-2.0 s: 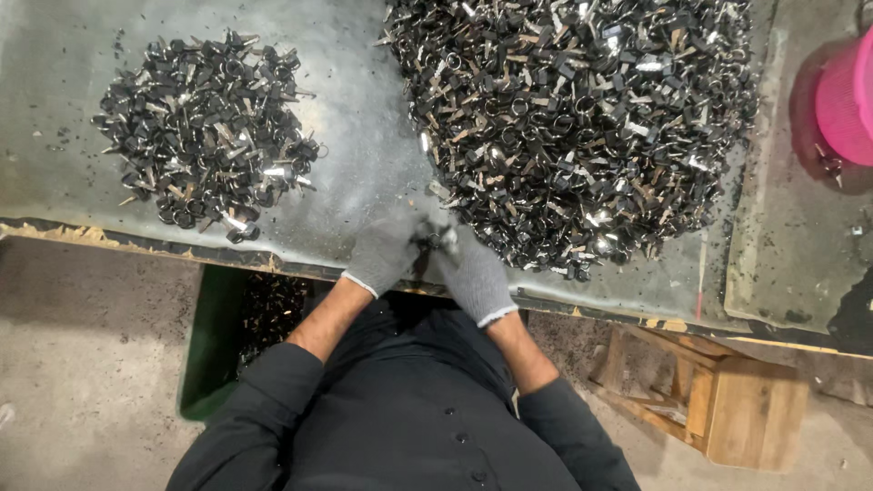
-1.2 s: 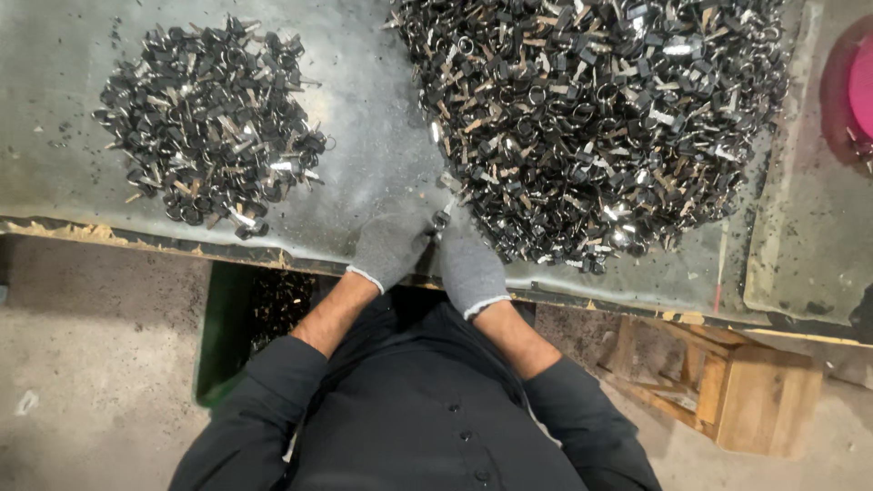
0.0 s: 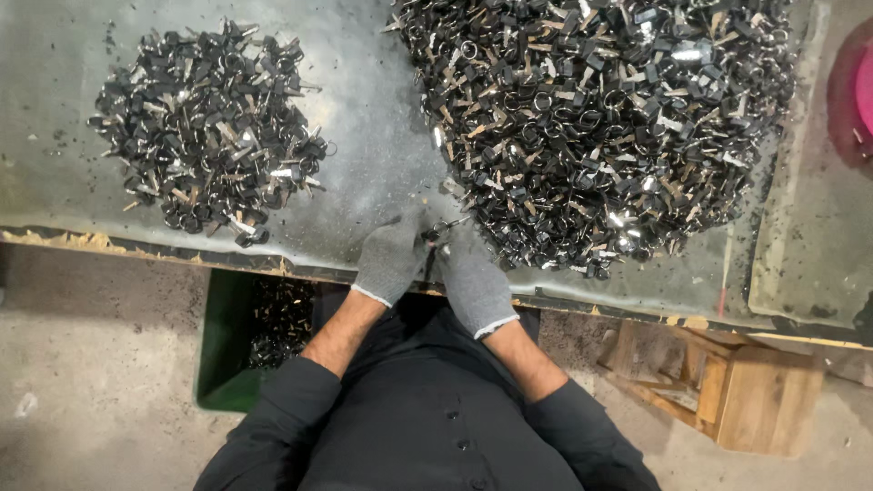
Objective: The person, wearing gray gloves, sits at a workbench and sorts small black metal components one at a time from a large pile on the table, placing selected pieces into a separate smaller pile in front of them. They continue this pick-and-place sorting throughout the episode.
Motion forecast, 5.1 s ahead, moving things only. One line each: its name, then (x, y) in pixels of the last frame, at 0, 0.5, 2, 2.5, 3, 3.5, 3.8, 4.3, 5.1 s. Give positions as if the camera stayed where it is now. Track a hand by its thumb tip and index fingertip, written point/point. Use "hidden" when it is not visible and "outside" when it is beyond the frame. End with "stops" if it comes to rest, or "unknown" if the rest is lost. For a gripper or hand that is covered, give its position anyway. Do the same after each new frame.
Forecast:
small metal trimming blade: hidden (451, 240) hidden hidden (473, 241) (454, 247) (432, 272) (442, 243) (444, 250)
left hand: (421, 237)/(423, 202) (427, 244)/(433, 227) (429, 249)/(420, 256) (428, 251)/(421, 255) (430, 252)/(423, 252) (426, 246)/(429, 223) (450, 251)/(460, 242) (427, 242)/(431, 232) (426, 239)/(440, 230)
right hand: (445, 258)/(464, 227) (448, 252)/(458, 249) (448, 251)/(466, 201) (436, 265)/(440, 245) (456, 240)/(471, 225) (448, 258)/(461, 237) (438, 285)/(449, 275) (442, 256)/(455, 252) (447, 258)/(451, 240)

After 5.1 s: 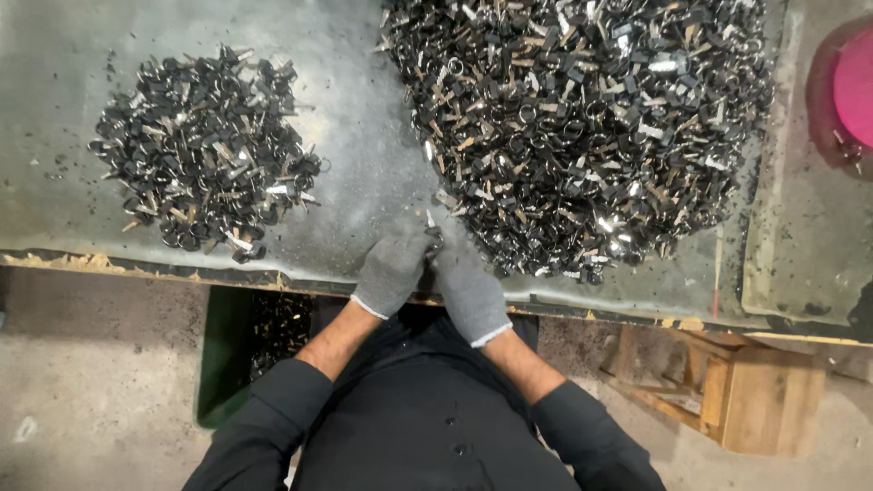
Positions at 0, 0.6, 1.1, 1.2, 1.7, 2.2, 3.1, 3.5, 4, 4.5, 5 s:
black-headed keys on a ring: (432, 236) (433, 237) (438, 241) (437, 236) (306, 208) stops
black-headed keys on a ring: hidden hidden hidden hidden (454, 198) (429, 233) (437, 232) (434, 235) (433, 231) (435, 243) (434, 235)
small metal trimming blade: (440, 260) (441, 265) (444, 253) (444, 251) (435, 252) (444, 259) (444, 240) (445, 243) (447, 246) (449, 250) (440, 242)
left hand: (421, 250)/(434, 240) (427, 258)/(417, 251) (425, 258)/(417, 257) (428, 259)/(418, 257) (455, 182)/(465, 170) (423, 238)/(421, 217) (426, 242)/(427, 236) (425, 245)/(430, 227) (415, 244)/(431, 221) (423, 249)/(419, 237) (420, 245)/(422, 229)
right hand: (443, 268)/(447, 250) (446, 275)/(450, 218) (438, 260)/(452, 243) (435, 272)/(442, 263) (435, 269)/(441, 240) (440, 263)/(440, 241) (443, 253)/(456, 246) (441, 251)/(453, 244) (443, 254)/(448, 244) (449, 263)/(464, 256) (444, 251)/(447, 247)

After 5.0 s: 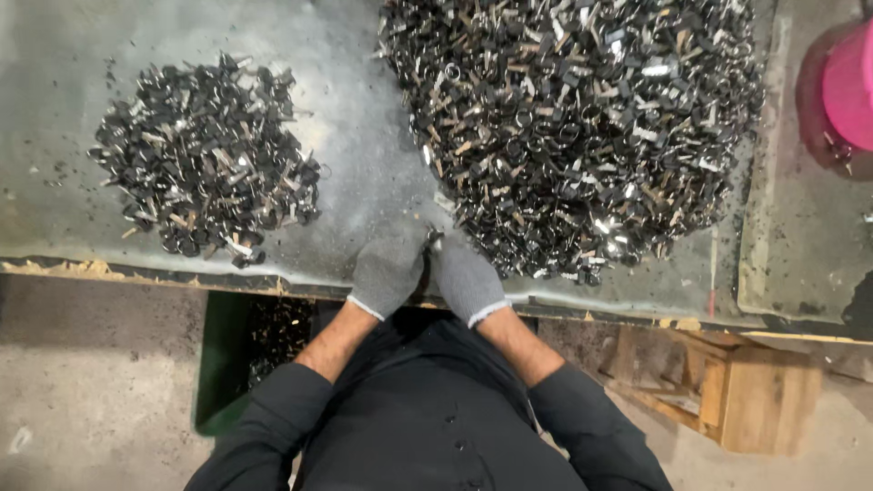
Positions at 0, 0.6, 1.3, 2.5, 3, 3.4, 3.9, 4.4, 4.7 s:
black-headed keys on a ring: (432, 239) (435, 232) (427, 232) (429, 236) (432, 232) (434, 248) (399, 237) (324, 185) (324, 185)
black-headed keys on a ring: hidden hidden hidden hidden hidden hidden hidden (446, 238) (424, 242)
left hand: (418, 249)/(420, 233) (432, 239)/(433, 230) (419, 249)/(416, 243) (410, 246)/(419, 213) (413, 255)/(419, 225) (418, 261)/(416, 256) (408, 219)/(404, 219) (440, 241)/(448, 222) (418, 245)/(419, 210)
right hand: (442, 255)/(445, 250) (450, 253)/(462, 243) (433, 264)/(449, 255) (442, 257)/(448, 252) (436, 255)/(445, 247) (441, 264)/(450, 254) (435, 263)/(444, 258) (445, 265)/(453, 260) (435, 262)/(444, 247)

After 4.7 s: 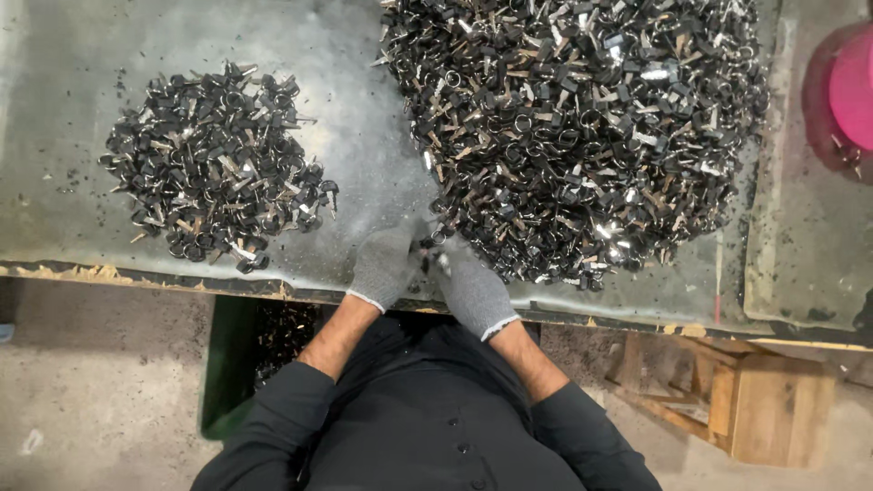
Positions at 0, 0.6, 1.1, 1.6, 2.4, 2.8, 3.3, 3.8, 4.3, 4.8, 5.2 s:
small metal trimming blade: (443, 262) hidden hidden (437, 241) (440, 254) (441, 260) (445, 257) (444, 254) (439, 258) (440, 263) (451, 262)
left hand: (421, 250)/(422, 215) (420, 249)/(436, 223) (423, 239)/(440, 215) (418, 243)/(435, 214) (415, 251)/(432, 233) (419, 255)/(418, 232) (423, 261)/(423, 253) (434, 238)/(420, 226) (423, 258)/(423, 243) stops
right hand: (438, 267)/(447, 252) (440, 256)/(452, 255) (443, 245)/(446, 234) (440, 256)/(440, 241) (438, 257)/(451, 246) (440, 260)/(452, 236) (439, 265)/(458, 259) (447, 267)/(453, 246) (433, 274)/(451, 259) (437, 271)/(445, 233) (444, 282)/(458, 269)

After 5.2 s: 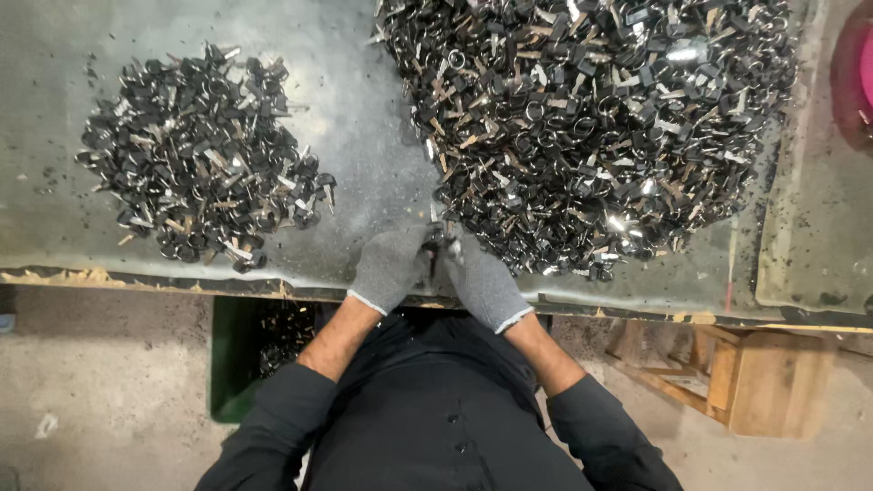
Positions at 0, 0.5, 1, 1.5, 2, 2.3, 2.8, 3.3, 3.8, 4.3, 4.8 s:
black-headed keys on a ring: (436, 236) (437, 237) (438, 239) (438, 243) (322, 182) stops
black-headed keys on a ring: hidden hidden hidden hidden (450, 243) (420, 229) (426, 231) (430, 228) stops
small metal trimming blade: (454, 248) (452, 255) (449, 263) (446, 251) (447, 257) (448, 260) (438, 247) (436, 243) hidden hidden hidden
left hand: (421, 251)/(427, 235) (417, 254)/(431, 230) (428, 262)/(418, 261) (424, 261)/(414, 260) (451, 237)/(450, 225) (422, 247)/(415, 226) (422, 248)/(421, 233) (421, 245)/(419, 232) (424, 240)/(425, 223) (421, 244)/(424, 225) (414, 247)/(423, 223)
right hand: (448, 269)/(461, 254) (447, 257)/(453, 242) (447, 278)/(459, 228) (446, 262)/(458, 232) (454, 276)/(458, 243) (441, 261)/(443, 230) (436, 265)/(447, 239) (442, 258)/(449, 243) (445, 254)/(446, 240) (445, 248)/(449, 242) (442, 259)/(450, 238)

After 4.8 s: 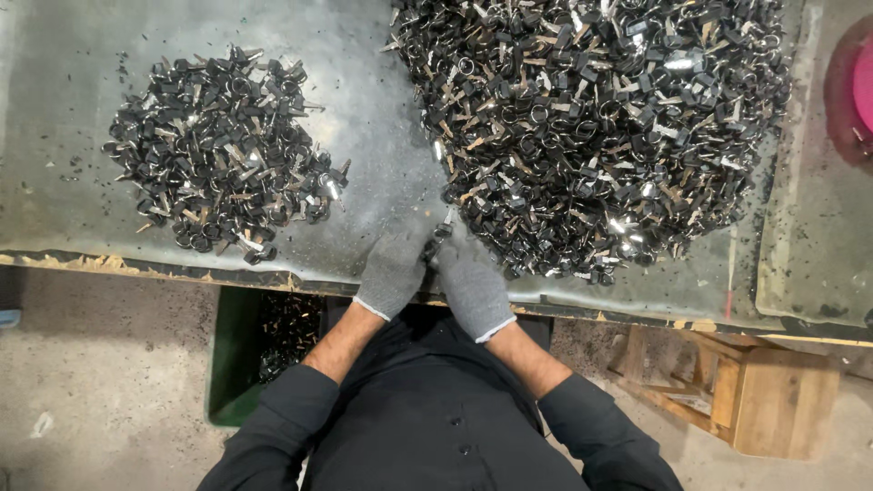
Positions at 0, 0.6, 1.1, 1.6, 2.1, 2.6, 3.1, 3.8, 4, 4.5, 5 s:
black-headed keys on a ring: (442, 233) (444, 233) (440, 241) (443, 247) (433, 249) (433, 234) (439, 232) (447, 229) (449, 226) (447, 228) (438, 238)
small metal trimming blade: hidden hidden (451, 257) (449, 251) (431, 271) (444, 254) (449, 240) (466, 237) (463, 236) (455, 235) (439, 245)
left hand: (419, 250)/(428, 226) (421, 249)/(439, 236) (424, 250)/(420, 247) (430, 257)/(422, 259) (442, 248)/(450, 226) (433, 243)/(427, 217) (432, 239)/(442, 219) (445, 232)/(442, 216) (443, 229)/(443, 221) (441, 233)/(444, 219) (425, 241)/(446, 217)
right hand: (446, 263)/(454, 243) (439, 262)/(453, 245) (451, 264)/(460, 233) (443, 262)/(450, 240) (433, 281)/(441, 264) (442, 266)/(450, 233) (447, 250)/(455, 238) (468, 248)/(467, 223) (458, 241)/(470, 237) (453, 241)/(462, 235) (441, 255)/(447, 248)

